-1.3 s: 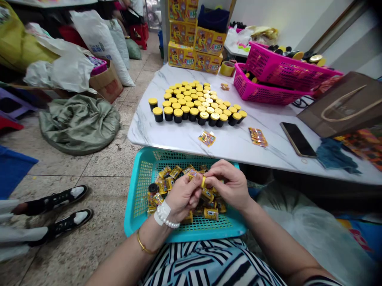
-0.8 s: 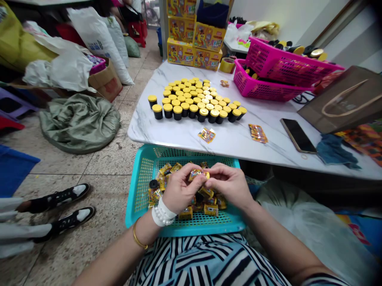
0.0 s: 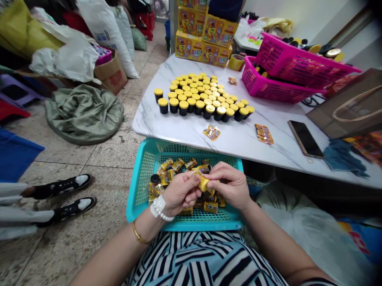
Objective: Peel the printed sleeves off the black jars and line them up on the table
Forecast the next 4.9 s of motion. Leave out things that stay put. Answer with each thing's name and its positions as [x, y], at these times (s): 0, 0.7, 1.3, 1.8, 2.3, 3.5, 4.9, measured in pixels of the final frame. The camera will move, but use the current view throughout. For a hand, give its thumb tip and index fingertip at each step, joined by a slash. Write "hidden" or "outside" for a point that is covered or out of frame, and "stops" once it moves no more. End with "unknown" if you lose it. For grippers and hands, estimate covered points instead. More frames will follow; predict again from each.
yellow printed sleeve: hidden [268, 127] [238, 138] [208, 153] [203, 169] [198, 170] [190, 171]
left hand: [203, 175]/[202, 183] [208, 186]/[199, 170] [223, 163]/[215, 159] [205, 161]/[201, 167] [195, 167]/[196, 160] [192, 176]/[197, 173] [187, 169]/[184, 178]
right hand: [206, 185]/[205, 179] [261, 135]/[259, 128] [249, 144]/[246, 139] [216, 154]/[210, 154] [211, 168]/[206, 169] [204, 164]/[205, 177] [208, 146]/[206, 144]

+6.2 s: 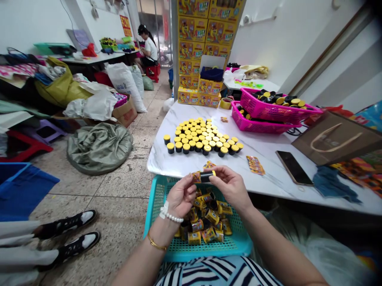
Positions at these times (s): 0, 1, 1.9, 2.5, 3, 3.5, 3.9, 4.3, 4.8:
black jar with yellow lid: [207, 176] [198, 196] [198, 202] [200, 204] [197, 204] [198, 204] hidden hidden hidden
yellow printed sleeve: [196, 177] [193, 195] [195, 201] [197, 203] [195, 201] [197, 202] hidden hidden hidden
yellow printed sleeve: [209, 165] [209, 165] [209, 165] [209, 165] [209, 165] [209, 165] [210, 167] [211, 166] [204, 177]
left hand: [195, 175]/[193, 177] [202, 200]/[201, 188] [199, 198]/[200, 197] [199, 196]/[199, 203] [196, 197]/[199, 207] [198, 196]/[198, 213] [203, 198]/[199, 196] [204, 172]/[201, 174] [202, 172]/[199, 171]
right hand: [211, 176]/[211, 172] [200, 203]/[201, 191] [203, 209]/[201, 199] [203, 203]/[200, 196] [201, 204]/[201, 202] [202, 204]/[201, 204] [214, 166]/[214, 164] [214, 165]/[213, 169] [207, 171]/[208, 179]

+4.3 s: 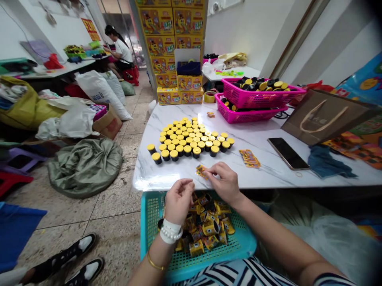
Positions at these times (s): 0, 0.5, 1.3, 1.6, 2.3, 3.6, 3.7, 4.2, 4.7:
black jar with yellow lid: [214, 151] [214, 151] [214, 151] [214, 151] [213, 157] [200, 191] [197, 196] [195, 197] [198, 203]
yellow printed sleeve: [202, 172] [196, 187] [196, 190] [189, 190] [193, 192] [195, 194] [192, 196] [192, 197] [196, 202]
left hand: [196, 182]/[193, 183] [192, 183]/[190, 181] [193, 192]/[194, 192] [189, 194]/[189, 195] [189, 191]/[191, 193] [190, 191]/[189, 185] [195, 196]/[194, 186] [193, 192]/[196, 192] [202, 204]/[204, 197]
right hand: [205, 171]/[205, 175] [198, 180]/[201, 188] [200, 186]/[204, 198] [194, 193]/[198, 203] [210, 157]/[213, 152] [202, 200]/[201, 186] [200, 204]/[198, 190] [201, 203]/[196, 190] [202, 201]/[199, 202]

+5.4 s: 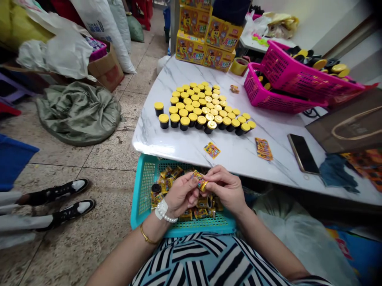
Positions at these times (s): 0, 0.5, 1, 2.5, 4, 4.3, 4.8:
yellow printed sleeve: [212, 149] [212, 149] [213, 147] [205, 156] [201, 163] [199, 162] [193, 163]
left hand: [199, 178]/[200, 183] [205, 177]/[200, 174] [212, 151]/[210, 150] [203, 161]/[206, 161] [192, 163]/[191, 164] [197, 166]/[197, 163] [192, 165]/[192, 170]
right hand: [206, 187]/[206, 180] [235, 156]/[231, 150] [221, 145]/[218, 140] [211, 161]/[209, 162] [208, 164]/[206, 166] [204, 167]/[202, 167] [199, 169]/[201, 168]

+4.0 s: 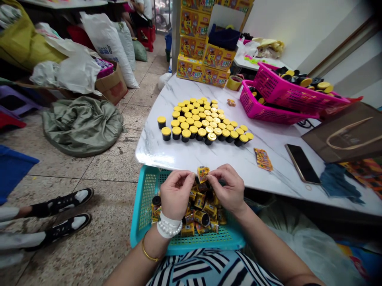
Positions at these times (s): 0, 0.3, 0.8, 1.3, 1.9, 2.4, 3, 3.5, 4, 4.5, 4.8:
black jar with yellow lid: [211, 138] [211, 138] [211, 138] [211, 138] [214, 154] [209, 163] [207, 166] [203, 176] [206, 182] [203, 181] [202, 180]
yellow printed sleeve: [203, 174] [201, 173] [195, 175] [196, 178] [195, 160] [196, 163] [198, 167] [195, 175] [196, 181] [195, 181] [193, 179]
left hand: [194, 174]/[194, 175] [199, 178]/[199, 175] [195, 176]/[195, 182] [198, 176]/[197, 180] [193, 160]/[192, 161] [194, 160]/[195, 163] [194, 163]/[193, 168] [201, 178]/[200, 167] [204, 180]/[202, 178] [194, 178]/[192, 173] [192, 180]/[190, 182]
right hand: [210, 176]/[208, 177] [206, 179]/[204, 179] [202, 180]/[203, 180] [210, 156]/[213, 157] [218, 155]/[218, 141] [212, 166]/[213, 158] [208, 175]/[212, 162] [208, 183]/[208, 169] [210, 187]/[207, 177] [207, 186]/[205, 177] [205, 186]/[204, 175]

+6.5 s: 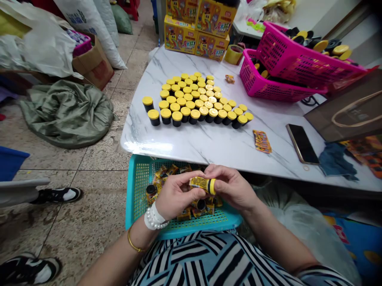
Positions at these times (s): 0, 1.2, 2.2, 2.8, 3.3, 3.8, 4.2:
black jar with yellow lid: [205, 185] [201, 181] [190, 194] [190, 193] hidden hidden hidden
yellow printed sleeve: [199, 184] [200, 181] [187, 190] [189, 192] hidden hidden hidden
left hand: [208, 191]/[210, 178] [201, 188]/[207, 177] [191, 187]/[197, 190] [186, 177]/[191, 195] [194, 182]/[188, 197] [202, 177]/[193, 172] [216, 160]/[207, 159]
right hand: [214, 184]/[208, 179] [203, 186]/[204, 176] [195, 194]/[196, 191] [196, 195]/[197, 194] [219, 172]/[216, 168] [262, 131]/[259, 134] [263, 134]/[267, 123]

